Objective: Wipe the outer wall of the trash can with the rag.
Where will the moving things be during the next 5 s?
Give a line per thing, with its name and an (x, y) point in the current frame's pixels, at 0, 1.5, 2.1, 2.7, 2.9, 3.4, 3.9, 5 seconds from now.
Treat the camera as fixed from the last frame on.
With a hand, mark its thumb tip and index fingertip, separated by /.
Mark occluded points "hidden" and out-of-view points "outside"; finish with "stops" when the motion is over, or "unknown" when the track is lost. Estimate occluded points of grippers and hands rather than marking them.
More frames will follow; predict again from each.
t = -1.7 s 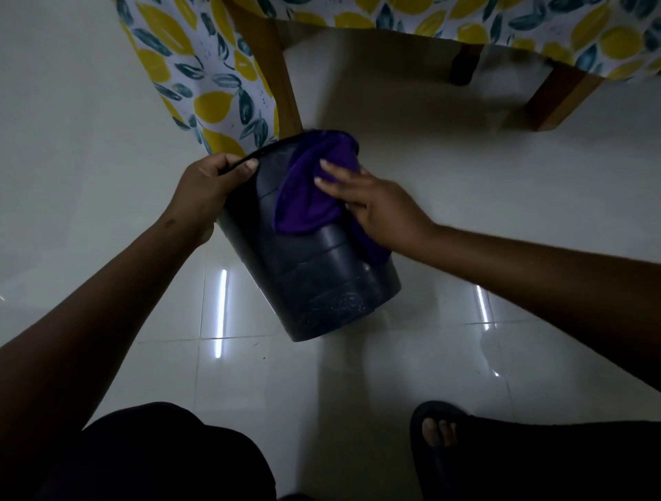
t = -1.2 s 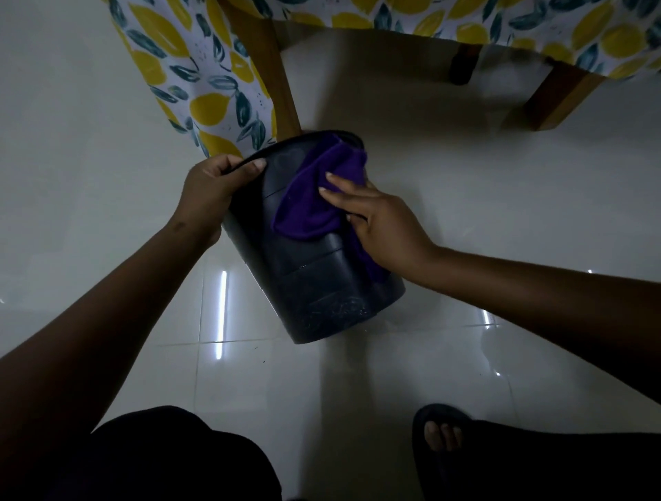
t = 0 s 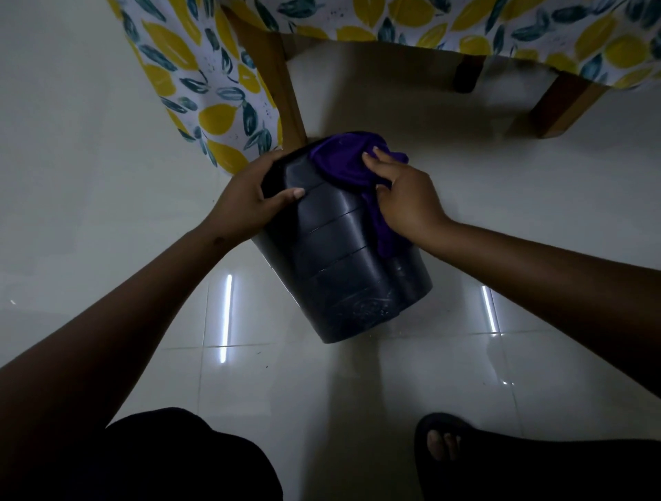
black plastic trash can: (338, 240) (329, 247) (320, 255) (312, 261) (306, 261) (311, 256) stops
purple rag: (360, 176) (356, 188) (390, 227) (356, 202) (374, 246) (368, 214) (341, 189) (354, 208)
left hand: (302, 188)/(295, 153) (295, 207)/(277, 178) (276, 212)/(260, 205) (276, 208)/(270, 190) (270, 209)/(267, 189) (271, 204)/(267, 185) (260, 214)/(258, 195) (262, 235)/(252, 211)
right hand: (383, 188)/(367, 154) (371, 201)/(351, 172) (385, 221)/(369, 205) (368, 215)/(353, 187) (377, 251)/(359, 231) (375, 222)/(360, 200) (361, 201)/(341, 172) (361, 220)/(344, 192)

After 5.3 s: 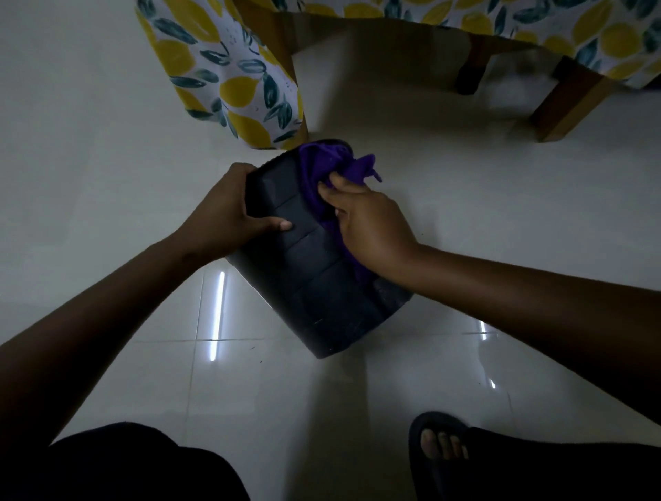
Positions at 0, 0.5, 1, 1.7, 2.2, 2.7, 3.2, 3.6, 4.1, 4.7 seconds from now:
black plastic trash can: (318, 248) (322, 232) (326, 230) (318, 230) (326, 224) (316, 224) (305, 226) (314, 223) (302, 225) (297, 226)
purple rag: (334, 188) (365, 187) (376, 185) (377, 201) (358, 163) (330, 174) (340, 191) (340, 166) (309, 213) (348, 209)
left hand: (290, 219)/(263, 170) (280, 195)/(256, 182) (280, 203)/(256, 186) (269, 202)/(248, 187) (279, 191)/(261, 173) (273, 192)/(255, 176) (258, 204)/(254, 154) (261, 190)/(256, 164) (252, 199)/(251, 169) (243, 206)/(239, 181)
right hand: (342, 212)/(321, 181) (372, 201)/(355, 173) (382, 188)/(364, 170) (383, 200)/(363, 187) (375, 171)/(353, 148) (349, 194)/(322, 163) (356, 221)/(332, 189) (362, 181)/(340, 151) (331, 247)/(292, 228) (357, 229)/(339, 202)

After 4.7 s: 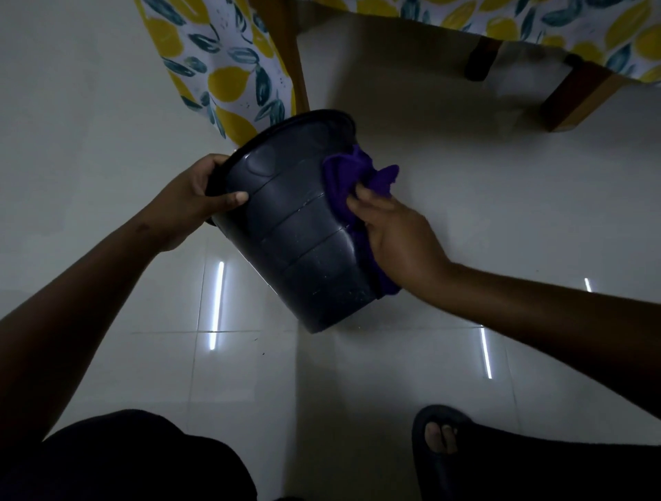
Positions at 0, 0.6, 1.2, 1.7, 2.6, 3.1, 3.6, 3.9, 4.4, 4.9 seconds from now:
black plastic trash can: (304, 218) (306, 217) (313, 216) (307, 238) (311, 231) (305, 227) (306, 233) (300, 238) (315, 242) (328, 219)
purple rag: (357, 201) (303, 187) (345, 156) (303, 228) (355, 196) (314, 285) (336, 176) (317, 231) (334, 188) (385, 165)
left hand: (247, 197)/(243, 171) (249, 193)/(248, 162) (245, 203)/(244, 173) (255, 171)/(253, 189) (232, 172)/(240, 193) (227, 181)/(234, 195) (222, 190)/(231, 180) (229, 193)/(238, 188) (246, 179)/(251, 186) (275, 174)/(273, 158)
right hand: (366, 222)/(348, 193) (333, 218)/(298, 204) (368, 173)/(347, 144) (324, 260)/(285, 243) (378, 219)/(356, 192) (330, 313)/(290, 303) (364, 194)/(339, 161) (346, 268)/(310, 251) (367, 204)/(338, 179) (405, 187)/(390, 142)

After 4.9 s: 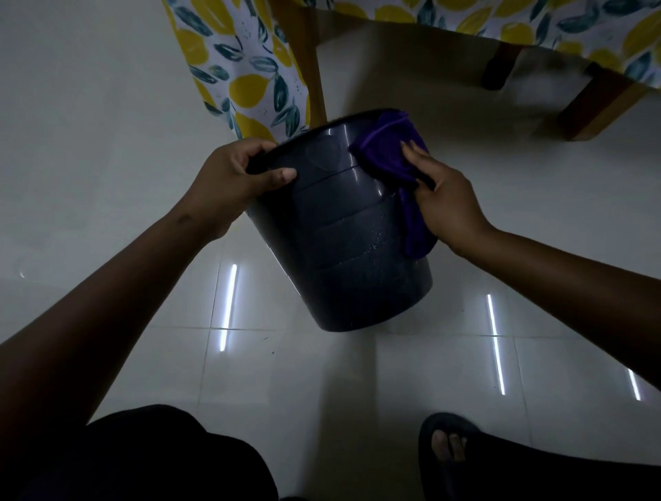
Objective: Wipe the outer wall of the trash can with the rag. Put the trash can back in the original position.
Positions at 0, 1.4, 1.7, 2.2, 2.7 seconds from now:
black plastic trash can: (342, 219) (376, 160) (393, 166) (394, 162) (397, 155)
purple rag: (399, 168) (538, 130) (493, 162) (455, 205) (468, 198)
left hand: (292, 174)/(291, 159) (343, 225)/(341, 221) (349, 245)/(355, 240) (348, 241)/(354, 236) (344, 236)/(354, 229)
right hand: (418, 190)/(404, 146) (532, 141)/(569, 82) (521, 176)/(496, 118) (464, 220)/(455, 190) (507, 246)/(478, 192)

